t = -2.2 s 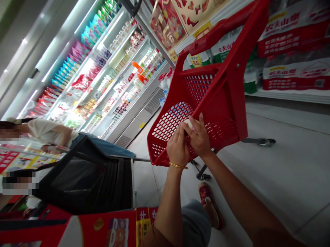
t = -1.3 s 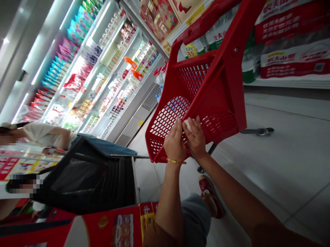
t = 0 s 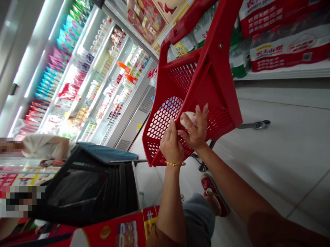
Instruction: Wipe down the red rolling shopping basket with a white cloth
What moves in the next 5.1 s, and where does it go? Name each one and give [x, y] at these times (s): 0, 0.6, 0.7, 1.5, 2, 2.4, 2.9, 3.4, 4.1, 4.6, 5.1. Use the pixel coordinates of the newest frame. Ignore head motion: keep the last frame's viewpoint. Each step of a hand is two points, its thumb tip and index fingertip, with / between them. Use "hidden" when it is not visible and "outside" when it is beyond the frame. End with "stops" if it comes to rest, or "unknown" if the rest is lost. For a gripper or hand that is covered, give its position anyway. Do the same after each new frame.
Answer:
red rolling shopping basket: [191, 99] [192, 100] [191, 101] [188, 101] [188, 100] [186, 101] [179, 105] [175, 108] [177, 108] [178, 106] [180, 105]
white cloth: [189, 119] [194, 124] [195, 126] [190, 128] [184, 113] [192, 94] [188, 98] [186, 104] [190, 134] [198, 139] [184, 117]
left hand: [176, 133]/[173, 118] [175, 136]/[174, 118] [175, 136]/[174, 118] [173, 135]/[173, 119] [174, 133]/[174, 120] [173, 134]/[172, 122] [166, 137]/[167, 130] [177, 133]/[172, 116] stops
right hand: [177, 128]/[180, 113] [190, 130]/[186, 123] [193, 132]/[189, 126] [187, 134]/[183, 129] [185, 120]/[176, 114] [192, 102]/[181, 92] [185, 106]/[176, 96] [181, 114]/[177, 102] [190, 141]/[183, 135] [201, 144]/[191, 140] [178, 124]/[176, 113]

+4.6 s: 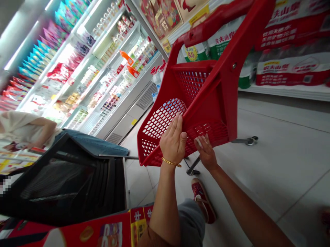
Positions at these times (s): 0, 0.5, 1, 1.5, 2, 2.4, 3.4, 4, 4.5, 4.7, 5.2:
white cloth: [200, 142] [194, 118] [199, 130] [205, 140] [198, 125] [194, 118] [211, 95] [208, 106] [208, 111] [208, 96] [204, 110]
left hand: [185, 133]/[182, 115] [186, 134]/[182, 115] [185, 133]/[182, 115] [185, 133]/[182, 115] [186, 133]/[181, 116] [187, 131]/[181, 115] [193, 127]/[185, 111] [190, 126]/[186, 111] stops
right hand: [202, 148]/[192, 143] [186, 124]/[187, 113] [198, 136]/[191, 128] [205, 145]/[200, 139] [192, 131]/[190, 124] [190, 126]/[189, 116] [201, 106]/[209, 87] [206, 117]/[207, 103] [204, 122]/[206, 110] [203, 108]/[208, 93] [202, 120]/[203, 108]

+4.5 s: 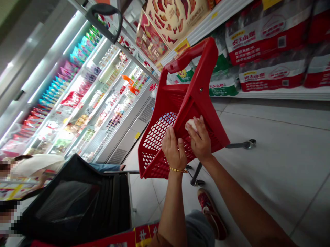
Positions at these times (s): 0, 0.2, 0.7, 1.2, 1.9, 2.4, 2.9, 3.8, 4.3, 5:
white cloth: [192, 124] [189, 112] [190, 123] [182, 124] [189, 102] [191, 120] [194, 132] [200, 142] [205, 145] [204, 139]
right hand: [192, 132]/[187, 124] [188, 122]/[186, 111] [191, 131]/[187, 122] [181, 136]/[178, 127] [190, 112]/[183, 99] [192, 128]/[187, 118] [193, 140]/[190, 130] [199, 148]/[193, 141] [204, 149]/[198, 143] [204, 145]/[198, 138]

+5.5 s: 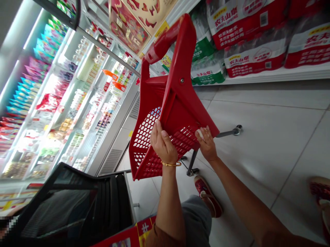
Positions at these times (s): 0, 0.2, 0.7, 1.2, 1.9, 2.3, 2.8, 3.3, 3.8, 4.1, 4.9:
red rolling shopping basket: [167, 116] [167, 117] [167, 117] [166, 118] [160, 123] [155, 125] [154, 126] [157, 127] stops
white cloth: [200, 134] [198, 132] [169, 114] [184, 117] [177, 129] [174, 132] [162, 107] [169, 115] [182, 129] [186, 133] [170, 111]
left hand: [163, 133]/[158, 120] [163, 133]/[158, 120] [163, 134]/[159, 120] [162, 134]/[158, 121] [154, 137]/[151, 128] [166, 133]/[152, 114] [160, 133]/[152, 115] [163, 131]/[153, 113] stops
right hand: [202, 139]/[196, 134] [195, 137]/[194, 132] [169, 123]/[160, 116] [187, 124]/[178, 114] [179, 135]/[172, 127] [173, 141]/[168, 132] [159, 121]/[150, 108] [167, 123]/[158, 115] [182, 135]/[174, 130] [186, 138]/[179, 133] [167, 120]/[159, 110]

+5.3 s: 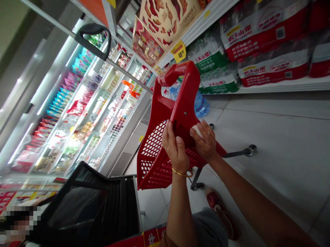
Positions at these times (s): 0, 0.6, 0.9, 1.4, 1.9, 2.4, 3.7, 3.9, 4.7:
red rolling shopping basket: [173, 134] [173, 133] [171, 134] [167, 136] [158, 141] [150, 147] [149, 157] [148, 158] [140, 165]
white cloth: [197, 130] [208, 142] [201, 139] [185, 120] [186, 107] [178, 100] [175, 118] [171, 124] [161, 144]
left hand: [178, 138]/[170, 122] [175, 138]/[168, 122] [175, 138]/[169, 122] [177, 140]/[172, 124] [180, 141]/[172, 126] [179, 142]/[173, 126] [179, 155]/[172, 139] [176, 160]/[170, 144] [180, 168]/[168, 146]
right hand: [194, 135]/[188, 131] [204, 145]/[200, 141] [198, 143]/[194, 140] [183, 129]/[172, 124] [187, 116]/[172, 111] [181, 112]/[165, 102] [168, 120]/[178, 120] [166, 129]/[174, 127] [166, 154]/[154, 144]

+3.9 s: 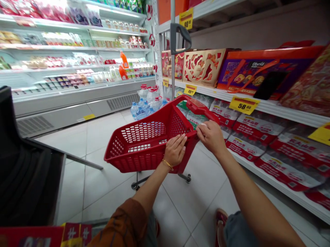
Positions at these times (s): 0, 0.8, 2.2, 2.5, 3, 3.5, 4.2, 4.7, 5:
red rolling shopping basket: [159, 139] [157, 139] [159, 139] [159, 139] [159, 139] [159, 138] [167, 135] [171, 134] [171, 133]
white cloth: [200, 128] [195, 134] [201, 136] [205, 135] [219, 126] [217, 130] [214, 138] [206, 144] [210, 143]
left hand: [183, 148]/[186, 137] [195, 150]/[195, 136] [195, 152]/[197, 139] [194, 152]/[198, 139] [194, 153]/[198, 140] [188, 153]/[193, 141] [186, 154]/[188, 143] [197, 154]/[200, 138] [199, 154]/[202, 139]
right hand: [198, 128]/[196, 130] [194, 140]/[190, 132] [197, 142]/[194, 135] [200, 138]/[198, 135] [215, 130]/[212, 127] [211, 133]/[209, 132] [206, 142]/[206, 136] [199, 151]/[198, 141] [203, 147]/[200, 144]

